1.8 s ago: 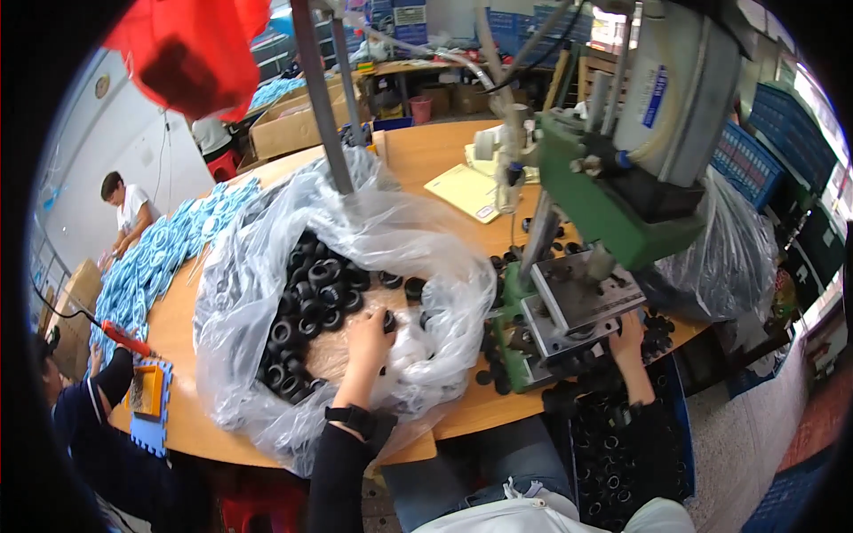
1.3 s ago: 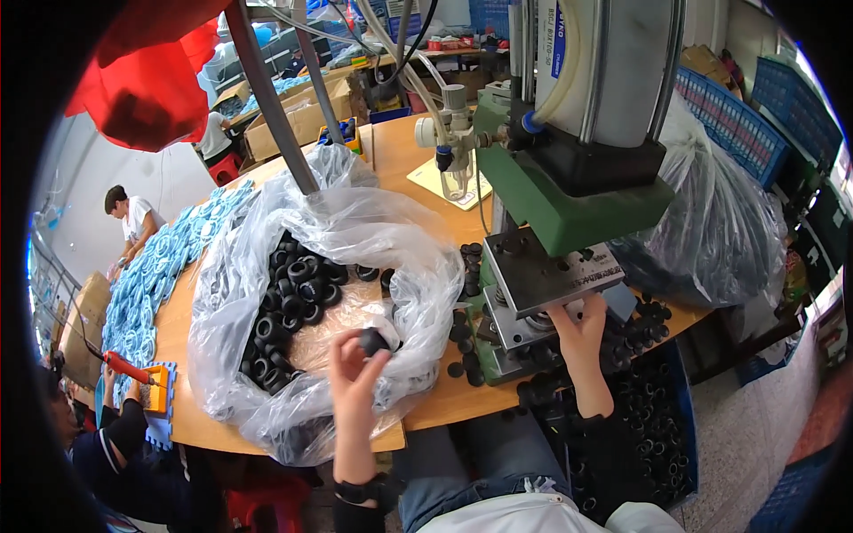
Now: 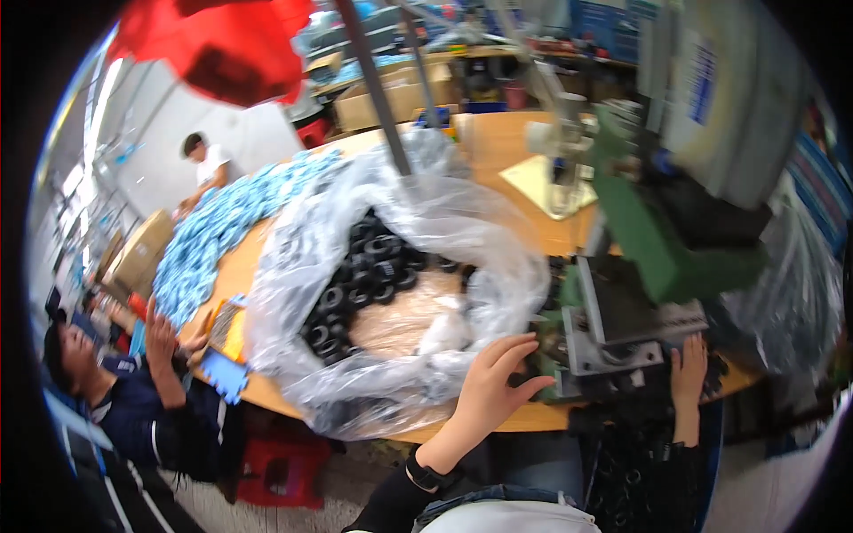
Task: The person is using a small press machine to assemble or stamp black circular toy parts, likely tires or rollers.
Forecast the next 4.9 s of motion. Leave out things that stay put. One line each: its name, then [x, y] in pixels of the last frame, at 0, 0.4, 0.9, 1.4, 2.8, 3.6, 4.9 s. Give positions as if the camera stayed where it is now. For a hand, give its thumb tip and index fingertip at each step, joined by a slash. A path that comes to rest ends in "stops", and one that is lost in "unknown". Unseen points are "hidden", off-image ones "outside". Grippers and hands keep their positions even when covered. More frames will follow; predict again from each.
black round plastic cap: [617, 350] [625, 350] [635, 350] [628, 357] hidden hidden hidden
black round plastic cap: hidden [376, 292] [365, 283] [508, 362] [624, 349] hidden hidden
black round plastic cap: hidden hidden hidden hidden hidden [366, 301] [619, 350]
left hand: [547, 377]/[533, 343] [383, 302]/[373, 282] [364, 285]/[360, 270] [526, 385]/[515, 334] [574, 380]/[547, 316] [376, 306]/[369, 293] [594, 382]/[584, 338]
right hand: [678, 352]/[688, 334] [673, 349]/[678, 337] [612, 341]/[632, 323] [606, 346]/[633, 326] [676, 342]/[680, 337] [633, 331]/[648, 317] [679, 357]/[695, 342]

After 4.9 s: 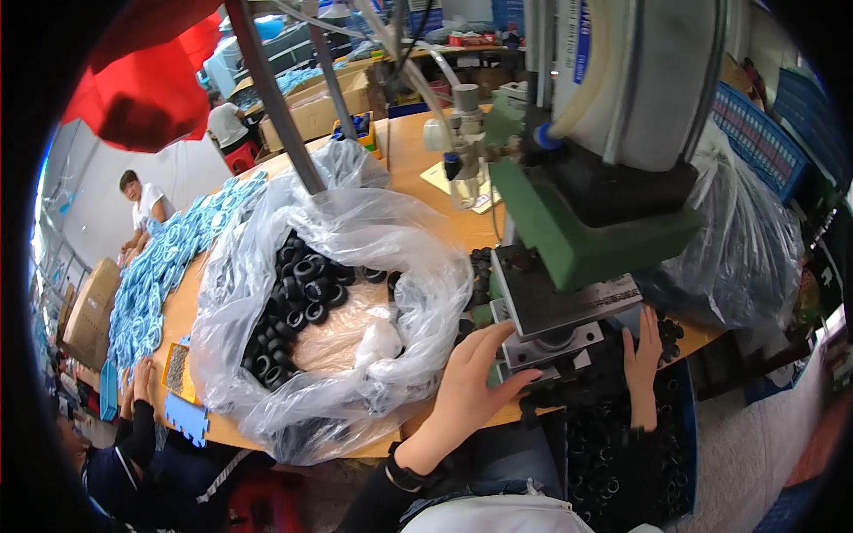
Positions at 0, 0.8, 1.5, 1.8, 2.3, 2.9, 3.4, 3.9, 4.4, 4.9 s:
black round plastic cap: [554, 337] hidden hidden [609, 355] hidden hidden hidden hidden hidden hidden
black round cap with white lettering: hidden [275, 347] [293, 350] [377, 356] [535, 351] [556, 337] stops
left hand: [534, 373]/[515, 331] [296, 364]/[280, 349] [305, 365]/[287, 350] [392, 375]/[365, 330] [560, 351]/[548, 329] [578, 342]/[559, 313] [430, 398]/[415, 380] [343, 423]/[337, 418] [384, 407]/[376, 397] [390, 408]/[389, 406]
right hand: [628, 330]/[643, 312] [593, 352]/[604, 325] [560, 336]/[588, 315] [602, 362]/[624, 337] [633, 453]/[652, 446] [625, 332]/[643, 316] [672, 373]/[678, 353] [625, 326]/[634, 312] [621, 324]/[624, 308] outside

